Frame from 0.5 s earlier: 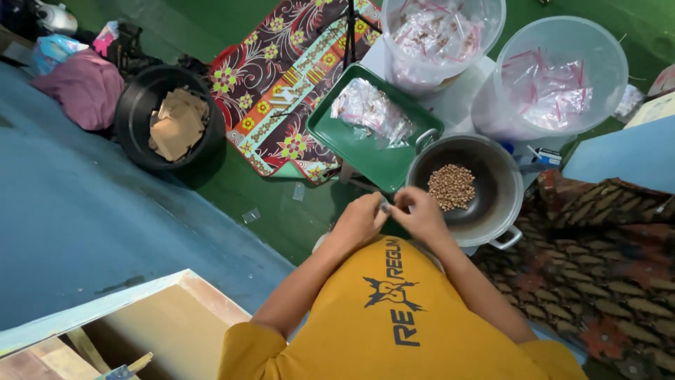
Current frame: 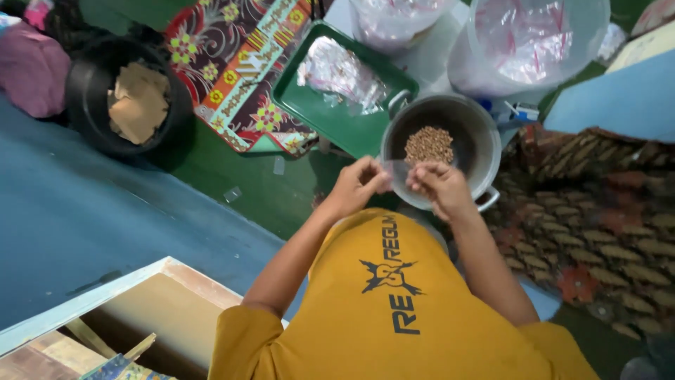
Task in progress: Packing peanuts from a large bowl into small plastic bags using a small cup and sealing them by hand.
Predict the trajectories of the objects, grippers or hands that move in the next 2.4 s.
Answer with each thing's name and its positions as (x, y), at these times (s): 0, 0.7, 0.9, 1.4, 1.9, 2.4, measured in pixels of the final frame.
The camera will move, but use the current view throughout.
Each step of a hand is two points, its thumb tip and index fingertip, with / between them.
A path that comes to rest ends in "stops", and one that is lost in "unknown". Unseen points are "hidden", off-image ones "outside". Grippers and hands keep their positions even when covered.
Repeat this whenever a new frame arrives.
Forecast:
small clear plastic bag: (397, 175) (466, 137) (498, 120) hidden hidden hidden
left hand: (387, 177)/(384, 178) (370, 192)/(370, 190) (352, 193)/(351, 192) (352, 153)/(349, 148) (348, 75)/(348, 64) (353, 82)/(339, 78)
right hand: (422, 170)/(420, 165) (480, 133)/(483, 127) (526, 112)/(525, 111) (489, 136)/(486, 129) (446, 196)/(445, 190) (428, 188)/(427, 182)

